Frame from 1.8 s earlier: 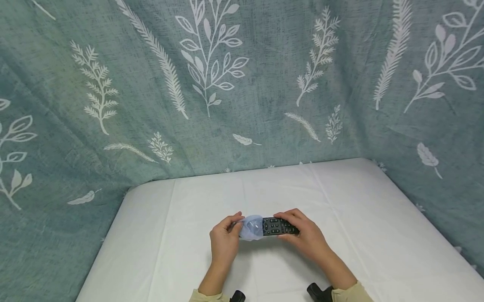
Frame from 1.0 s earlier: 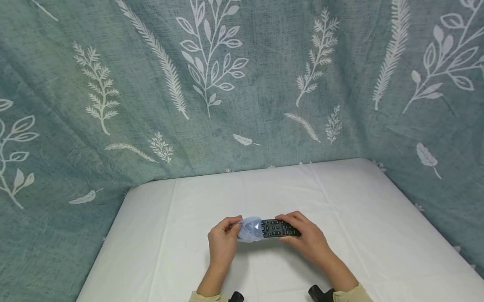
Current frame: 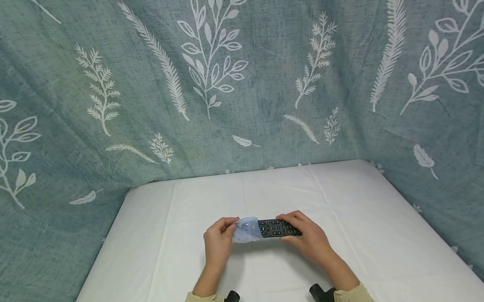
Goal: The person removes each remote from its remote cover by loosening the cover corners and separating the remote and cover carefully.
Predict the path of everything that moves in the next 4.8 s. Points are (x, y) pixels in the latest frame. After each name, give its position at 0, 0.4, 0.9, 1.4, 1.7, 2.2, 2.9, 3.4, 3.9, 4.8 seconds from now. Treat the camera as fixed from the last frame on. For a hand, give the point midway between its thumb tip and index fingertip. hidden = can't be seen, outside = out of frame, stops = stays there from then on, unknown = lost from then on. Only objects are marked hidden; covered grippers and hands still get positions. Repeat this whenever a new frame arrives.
black remote control: (271, 228) (272, 229) (274, 230) (275, 229) (276, 229) (278, 229) (279, 229) (279, 230) (280, 230) (290, 226)
translucent pale blue remote cover: (246, 230) (246, 230) (246, 231) (245, 231) (245, 231) (247, 231) (246, 231) (244, 231) (240, 232) (229, 228)
left hand: (243, 220) (243, 221) (243, 221) (242, 221) (243, 221) (243, 222) (243, 221) (241, 221) (237, 222) (227, 221)

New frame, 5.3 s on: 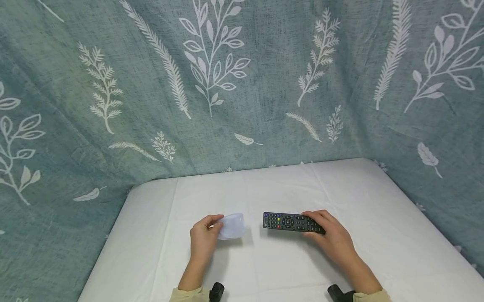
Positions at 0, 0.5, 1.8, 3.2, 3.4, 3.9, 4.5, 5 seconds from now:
black remote control: (294, 222) (293, 222) (290, 226) (289, 231) (289, 233) (291, 233) (284, 235) (281, 235)
translucent pale blue remote cover: (231, 226) (234, 231) (244, 233) (245, 224) (246, 224) (248, 227) (253, 235) (253, 236)
left hand: (230, 218) (234, 220) (245, 218) (250, 217) (250, 219) (249, 222) (256, 230) (257, 228)
right hand: (306, 221) (304, 220) (302, 225) (298, 234) (298, 229) (292, 230) (285, 232) (282, 232)

